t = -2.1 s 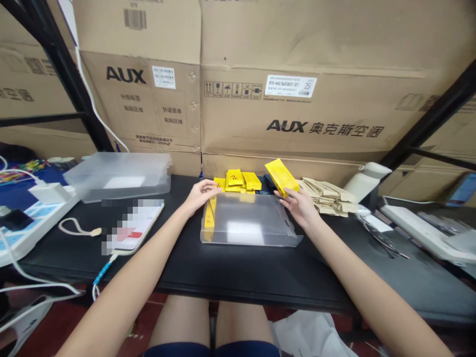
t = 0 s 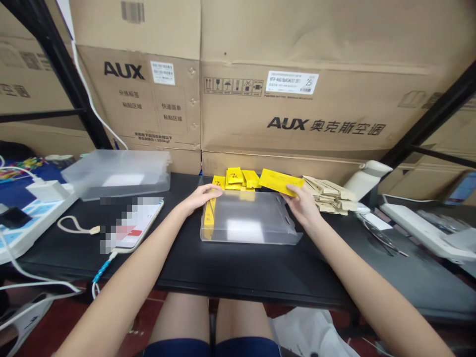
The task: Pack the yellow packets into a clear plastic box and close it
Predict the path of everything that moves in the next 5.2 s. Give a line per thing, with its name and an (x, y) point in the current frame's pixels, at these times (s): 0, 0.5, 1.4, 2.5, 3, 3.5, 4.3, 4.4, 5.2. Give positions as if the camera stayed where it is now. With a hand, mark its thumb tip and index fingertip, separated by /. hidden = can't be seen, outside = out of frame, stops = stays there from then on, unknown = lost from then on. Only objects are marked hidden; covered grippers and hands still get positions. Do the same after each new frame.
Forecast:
clear plastic box: (248, 217) (248, 216) (248, 218) (248, 217) (248, 218) (248, 218) (247, 218) (244, 218) (239, 214)
yellow packet: (282, 182) (281, 183) (282, 182) (277, 183) (279, 182) (281, 181) (293, 180) (297, 179) (293, 216)
right hand: (287, 187)/(292, 183) (288, 193)/(291, 184) (284, 190)/(293, 183) (286, 184)/(288, 181) (282, 188)/(288, 182) (290, 180)/(290, 182) (295, 181)/(301, 178) (300, 181)/(305, 176) (295, 213)/(288, 208)

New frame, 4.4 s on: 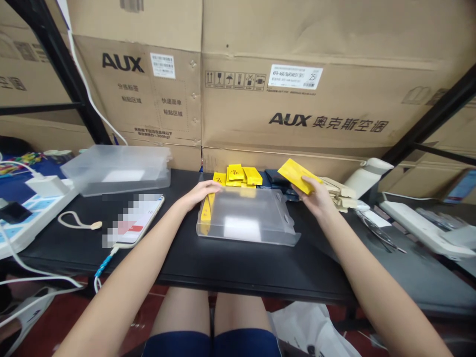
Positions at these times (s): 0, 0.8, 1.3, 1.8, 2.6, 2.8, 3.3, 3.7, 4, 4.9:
clear plastic box: (245, 215) (240, 212) (239, 214) (240, 213) (241, 216) (242, 216) (241, 217) (243, 217) (252, 220) (261, 231)
yellow packet: (299, 177) (294, 214) (292, 207) (280, 207) (278, 202) (277, 201) (274, 202) (269, 206) (259, 210) (248, 207)
left hand: (222, 191)/(224, 189) (216, 188)/(216, 187) (217, 188)/(218, 188) (217, 189)/(218, 189) (219, 190)/(220, 190) (219, 190)/(220, 190) (220, 190)/(220, 190) (219, 190)/(220, 190) (224, 192)/(226, 192) (232, 195)/(233, 197)
right hand: (302, 178)/(306, 174) (296, 211)/(289, 206) (294, 202)/(291, 198) (285, 208)/(278, 200) (280, 202)/(277, 197) (281, 204)/(276, 195) (284, 211)/(273, 196) (281, 220)/(265, 198) (272, 222)/(255, 201) (253, 216)/(243, 202)

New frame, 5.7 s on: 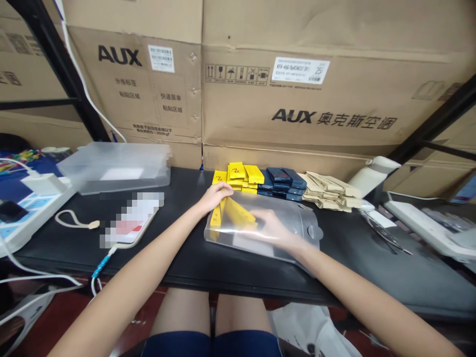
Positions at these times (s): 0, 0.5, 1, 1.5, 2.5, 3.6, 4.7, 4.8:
clear plastic box: (262, 228) (261, 227) (259, 228) (259, 228) (252, 219) stops
yellow packet: (239, 214) (232, 221) (223, 220) (223, 219) (219, 212) stops
left hand: (232, 192)/(232, 192) (233, 192)/(234, 191) (233, 193)/(234, 192) (233, 192)/(232, 189) (228, 194)/(225, 191) (212, 176)/(216, 183) (212, 179)/(214, 183) (211, 180)/(214, 183)
right hand: (241, 230)/(242, 223) (236, 243)/(229, 226) (238, 242)/(226, 229) (238, 243)/(225, 226) (292, 192)/(291, 195) (300, 192)/(303, 194) stops

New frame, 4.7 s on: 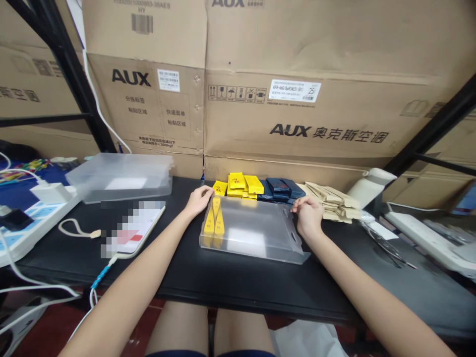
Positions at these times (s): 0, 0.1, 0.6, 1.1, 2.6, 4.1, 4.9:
yellow packet: (219, 187) (219, 188) (219, 188) (215, 190) (197, 175) (247, 210) (249, 208)
left hand: (213, 190)/(215, 194) (212, 190)/(214, 194) (210, 193)/(215, 194) (202, 192)/(207, 191) (198, 179)/(193, 180) (231, 194)/(233, 198) (237, 201)/(238, 198)
right hand: (299, 205)/(300, 205) (299, 205)/(301, 205) (299, 206)/(300, 205) (299, 206)/(300, 205) (299, 206)/(300, 205) (266, 215)/(266, 203) (263, 215)/(264, 208)

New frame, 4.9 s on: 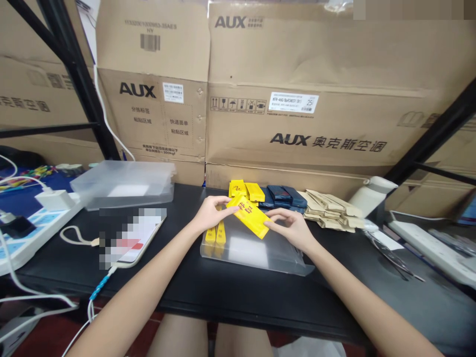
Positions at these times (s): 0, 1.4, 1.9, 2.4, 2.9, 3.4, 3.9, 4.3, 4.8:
clear plastic box: (254, 245) (254, 245) (254, 245) (254, 245) (253, 240) (246, 240) (239, 230) (239, 226) (240, 230)
yellow packet: (250, 215) (251, 215) (252, 214) (256, 211) (282, 203) (294, 201) (295, 212) (279, 223) (263, 211)
left hand: (238, 208)/(239, 205) (234, 214)/(238, 197) (239, 212)/(237, 200) (233, 209)/(237, 203) (227, 208)/(226, 206) (223, 206)/(222, 205) (216, 201)/(215, 201) stops
right hand: (265, 222)/(265, 216) (268, 217)/(268, 212) (269, 216)/(268, 211) (276, 210)/(277, 206) (295, 198)/(298, 194) (309, 196)/(312, 197) (307, 199)/(314, 205) (284, 206)/(285, 209) (277, 216)/(272, 207)

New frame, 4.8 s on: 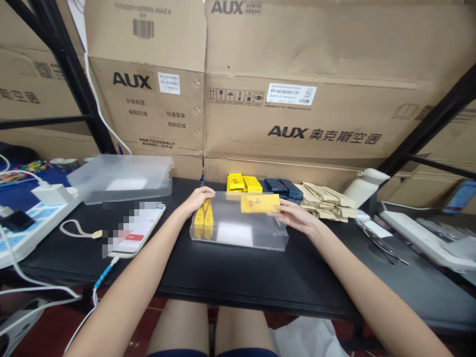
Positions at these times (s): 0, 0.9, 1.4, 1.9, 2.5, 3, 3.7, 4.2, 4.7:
clear plastic box: (239, 220) (243, 222) (253, 232) (253, 232) (256, 230) (257, 239) (259, 245) (261, 244) (263, 246)
yellow packet: (260, 203) (255, 207) (248, 216) (248, 219) (247, 213) (243, 222) (234, 226) stops
left hand: (215, 195)/(215, 194) (220, 196)/(220, 197) (227, 202)/(229, 201) (228, 203)/(228, 202) (228, 202)/(228, 200) (233, 206)/(232, 206) (235, 207)/(233, 207) stops
right hand: (274, 208)/(269, 199) (269, 209)/(264, 203) (264, 216)/(256, 207) (260, 217)/(260, 214) (259, 214)/(255, 207) (250, 240)/(247, 229) (243, 247)/(238, 229) (246, 236)/(239, 228) (248, 232)/(239, 228)

